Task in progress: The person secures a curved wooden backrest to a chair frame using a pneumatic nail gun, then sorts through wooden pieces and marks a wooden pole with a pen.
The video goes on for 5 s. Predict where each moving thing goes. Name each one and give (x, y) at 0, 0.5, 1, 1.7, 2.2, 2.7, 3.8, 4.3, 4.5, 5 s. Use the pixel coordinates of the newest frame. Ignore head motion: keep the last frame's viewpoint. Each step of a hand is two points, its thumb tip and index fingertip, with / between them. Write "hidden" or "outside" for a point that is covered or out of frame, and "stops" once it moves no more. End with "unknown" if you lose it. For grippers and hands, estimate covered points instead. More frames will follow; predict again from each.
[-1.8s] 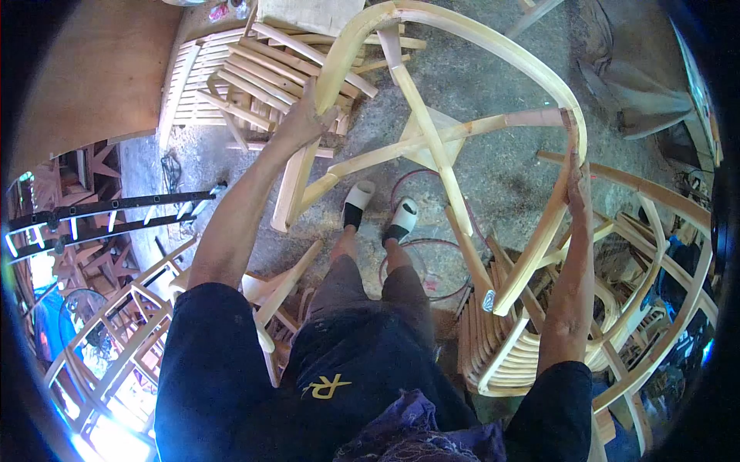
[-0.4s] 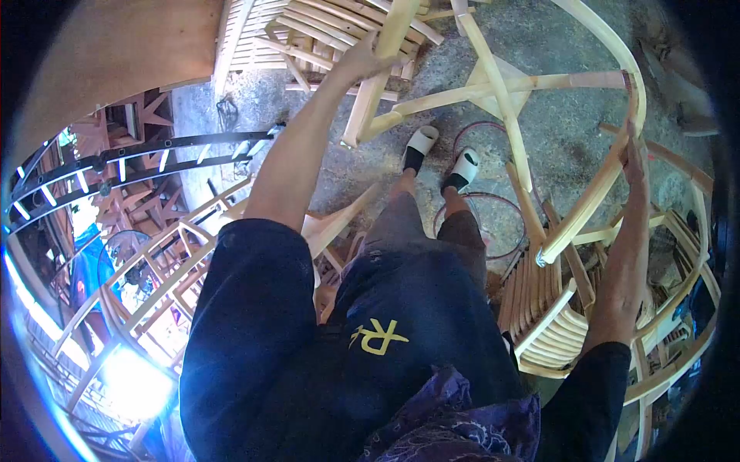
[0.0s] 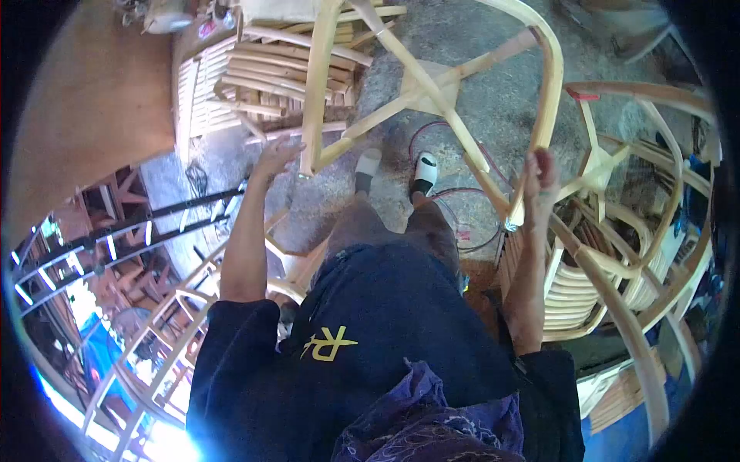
wooden chair frame with curved backrest: (431, 88) (431, 88) (431, 88) (431, 88) (431, 88) (431, 88) (415, 80) (402, 72) (394, 70) (376, 66)
teal pneumatic nail gun: hidden hidden hidden (392, 411) (392, 411) (410, 393) (330, 332) (317, 260) (302, 240) (300, 224)
left hand: (304, 147)/(290, 138) (279, 147)/(273, 116) (261, 151)/(263, 124) (290, 181)/(324, 155) (299, 236)/(341, 226) (273, 206)/(304, 179) (288, 165)/(326, 157) (292, 173)/(324, 158) (293, 176)/(323, 162) (300, 176)/(320, 167)
right hand: (530, 158)/(535, 149) (425, 248)/(431, 243) (369, 260)/(372, 258) (320, 281)/(330, 279) (323, 376)/(328, 377) (418, 395)/(418, 397) (338, 328)/(344, 331) (305, 241)/(315, 243) (287, 233)/(296, 228) (290, 219)/(295, 211)

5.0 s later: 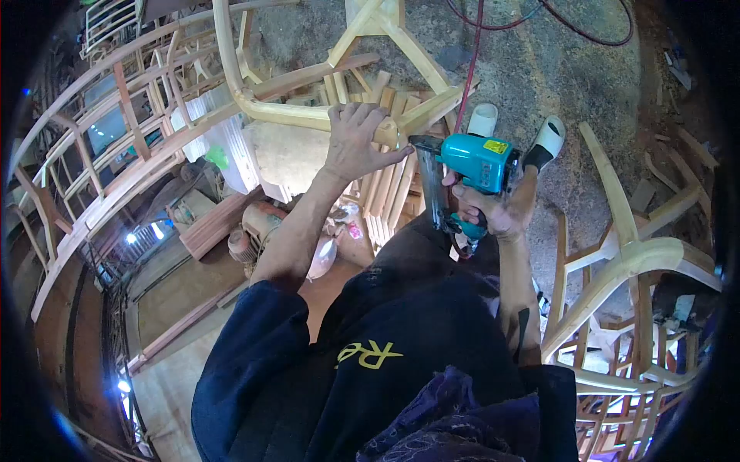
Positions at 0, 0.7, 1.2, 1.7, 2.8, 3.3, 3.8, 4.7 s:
wooden chair frame with curved backrest: (347, 64) (345, 68) (340, 70) (337, 71) (338, 75) (336, 77) stops
teal pneumatic nail gun: (468, 173) (490, 173) (474, 176) (470, 163) (468, 163) (468, 161) (468, 158) (466, 156)
left hand: (407, 152)/(388, 116) (397, 158)/(381, 113) (401, 151)/(378, 118) (401, 150)/(377, 119) (402, 150)/(379, 118) (399, 150)/(379, 122) (394, 150)/(378, 123) (385, 149)/(379, 122)
right hand: (456, 189)/(453, 177) (474, 200)/(485, 172) (461, 201)/(452, 186) (454, 180)/(450, 178) (454, 178)/(447, 174) (454, 178)/(448, 177) (455, 175)/(451, 173) (453, 172)/(450, 173)

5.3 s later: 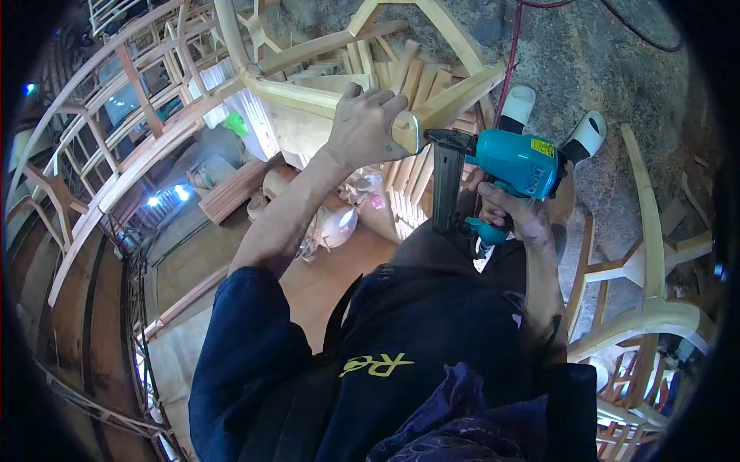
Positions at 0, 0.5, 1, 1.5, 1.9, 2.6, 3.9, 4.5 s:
wooden chair frame with curved backrest: (349, 53) (349, 54) (350, 55) (348, 54) (348, 56) (348, 58) (350, 65) (345, 71)
teal pneumatic nail gun: (501, 171) (501, 170) (501, 170) (502, 169) (502, 169) (500, 169) (495, 183) (495, 188)
right hand: (480, 188)/(479, 183) (483, 188)/(481, 181) (481, 187)/(480, 180) (483, 187)/(480, 180) (484, 188)/(481, 179) (484, 187)/(482, 178) (478, 199)/(474, 194) (474, 201)/(472, 199)

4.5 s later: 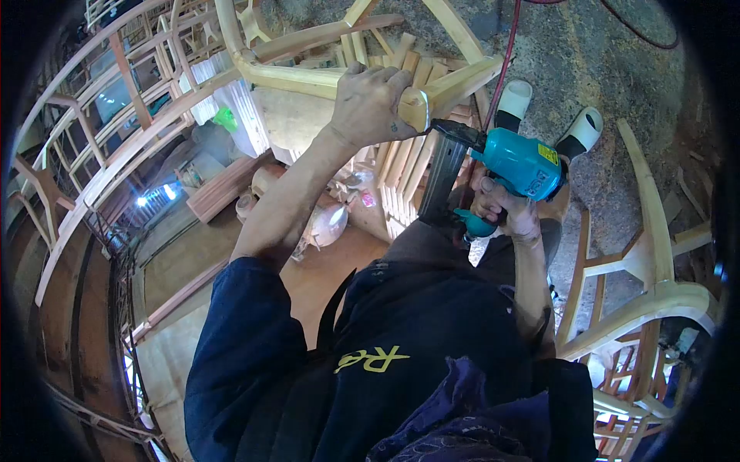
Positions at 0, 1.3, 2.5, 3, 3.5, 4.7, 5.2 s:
wooden chair frame with curved backrest: (347, 46) (328, 60) (328, 51) (329, 46) outside outside hidden
teal pneumatic nail gun: (504, 170) (427, 193) (415, 177) (433, 169) (401, 166) hidden hidden
left hand: (417, 121)/(405, 88) (417, 135)/(405, 95) (418, 115)/(412, 101) (419, 115)/(412, 92) (429, 124)/(422, 94) unknown
right hand: (483, 183)/(480, 182) (409, 225)/(433, 211) (404, 219)/(422, 208) (422, 222)/(440, 196) (405, 245)/(434, 201) unknown

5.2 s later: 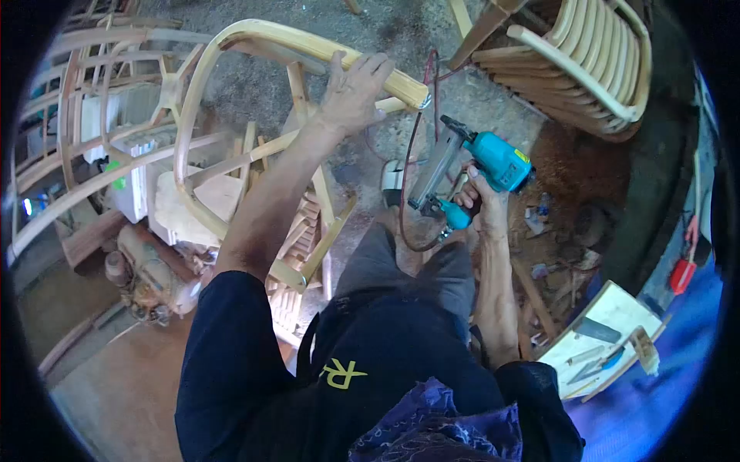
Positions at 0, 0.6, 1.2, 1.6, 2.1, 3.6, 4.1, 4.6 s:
wooden chair frame with curved backrest: (298, 136) (369, 120) (372, 112) (378, 115) (381, 119) (384, 116) (383, 113) (380, 109)
teal pneumatic nail gun: (483, 167) (470, 151) (468, 152) (471, 154) (470, 157) (467, 154) (471, 144) (470, 139)
left hand: (382, 111)/(389, 66) (399, 100)/(405, 82) (393, 104)/(402, 82) (394, 108)/(404, 82) (399, 109)/(406, 86) (394, 110)/(402, 83) (387, 104)/(405, 78) (389, 102)/(397, 79)
right hand: (469, 171)/(467, 169) (462, 155)/(454, 156) (458, 156)/(452, 159) (466, 158)/(453, 159) (466, 159)/(452, 161) (466, 156)/(447, 160) (467, 145)/(452, 152) (469, 141)/(454, 148)

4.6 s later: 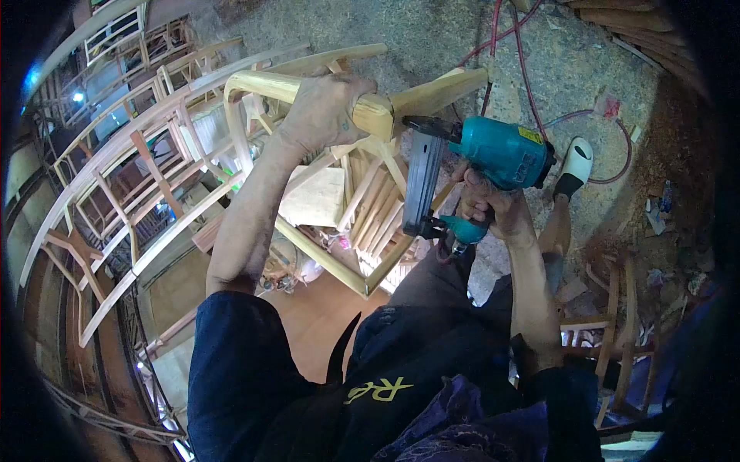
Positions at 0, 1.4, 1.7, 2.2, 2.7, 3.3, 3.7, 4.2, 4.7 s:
teal pneumatic nail gun: (483, 162) (489, 165) (488, 163) (481, 181) (487, 171) (486, 170) (487, 162) (486, 156) (490, 156)
left hand: (362, 130)/(366, 92) (386, 137)/(388, 100) (383, 133)/(385, 93) (370, 126)/(370, 92) stops
right hand: (470, 173)/(461, 177) (478, 177)/(467, 178) (479, 178)/(468, 177) (473, 195)/(459, 194) (478, 184)/(466, 184) (479, 183)/(465, 182) (473, 176)/(467, 178) (476, 170)/(468, 175) (479, 172)/(476, 173)

